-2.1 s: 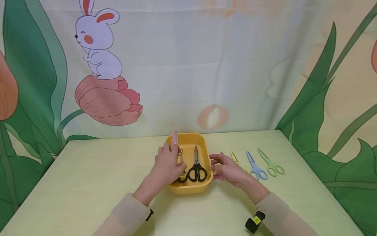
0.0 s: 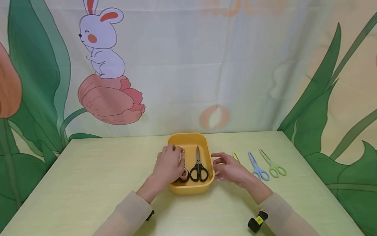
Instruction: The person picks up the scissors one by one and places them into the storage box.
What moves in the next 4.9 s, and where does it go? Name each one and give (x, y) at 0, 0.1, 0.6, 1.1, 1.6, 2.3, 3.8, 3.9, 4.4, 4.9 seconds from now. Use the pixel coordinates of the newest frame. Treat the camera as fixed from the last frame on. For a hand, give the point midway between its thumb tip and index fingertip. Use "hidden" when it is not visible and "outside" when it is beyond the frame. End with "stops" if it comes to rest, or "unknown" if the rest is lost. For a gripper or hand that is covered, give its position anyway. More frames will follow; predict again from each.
pink scissors: hidden hidden (224, 167) (224, 167) (225, 162) (224, 162) (203, 146) (200, 148) (195, 156) (196, 159)
left hand: (180, 152) (178, 149) (169, 145) (165, 149) (165, 152) stops
right hand: (205, 156) (207, 154) (214, 156) (213, 164) (213, 168) (213, 170) (195, 157) (193, 158) (187, 167) (188, 169)

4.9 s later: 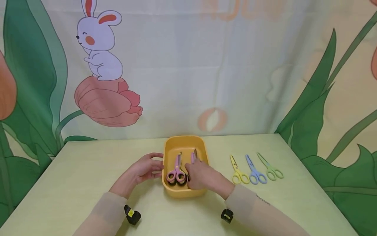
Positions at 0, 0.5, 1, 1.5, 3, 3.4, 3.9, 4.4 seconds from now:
yellow scissors: (237, 170) (237, 170) (237, 170) (237, 170) (232, 157) (234, 161) stops
right hand: (186, 172) (187, 173) (183, 172) (185, 159) (216, 163) (219, 165) stops

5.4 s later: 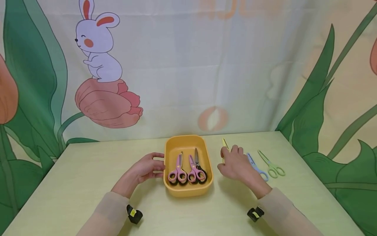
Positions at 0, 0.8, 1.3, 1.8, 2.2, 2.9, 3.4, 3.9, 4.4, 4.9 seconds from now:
yellow scissors: (227, 149) (213, 148) (202, 151) (194, 159) (195, 163) (195, 159) (197, 167) stops
blue scissors: (254, 167) (254, 167) (254, 167) (254, 167) (254, 167) (254, 167) (254, 167) (254, 167) (251, 160) (247, 157)
right hand: (214, 156) (202, 156) (192, 158) (186, 166) (185, 168) (185, 164) (194, 156) (213, 153) (226, 161) (221, 158)

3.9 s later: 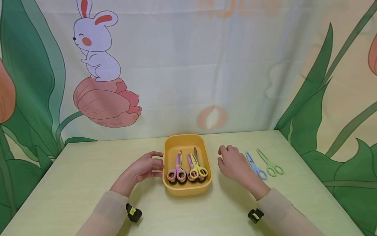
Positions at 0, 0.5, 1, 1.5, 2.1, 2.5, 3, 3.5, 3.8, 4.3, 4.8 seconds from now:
blue scissors: (254, 167) (250, 159) (246, 156) (243, 150) (246, 158) (246, 158) (247, 158) (246, 155) (239, 147) (221, 144) (203, 146)
right hand: (212, 152) (225, 160) (220, 157) (224, 155) (230, 160) (230, 161) (232, 161) (230, 159) (224, 154) (210, 152) (194, 156)

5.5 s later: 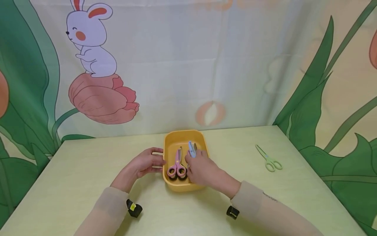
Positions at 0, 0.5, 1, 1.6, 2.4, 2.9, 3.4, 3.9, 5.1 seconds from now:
blue scissors: (193, 153) (194, 157) (193, 156) (196, 160) stops
green scissors: (269, 160) (269, 160) (269, 160) (269, 160) (269, 160) (269, 160) (260, 151) (252, 147) (254, 152)
right hand: (185, 160) (186, 162) (187, 162) (188, 155) (224, 146) (242, 152) (244, 160) (234, 154) (240, 157)

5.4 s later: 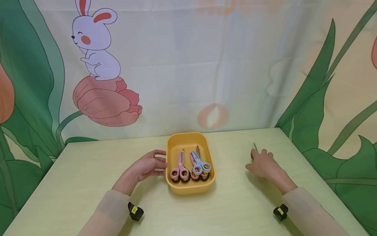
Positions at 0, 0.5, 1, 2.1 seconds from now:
green scissors: (257, 149) (239, 143) (221, 138) hidden
right hand: (239, 158) (225, 152) (209, 151) unknown

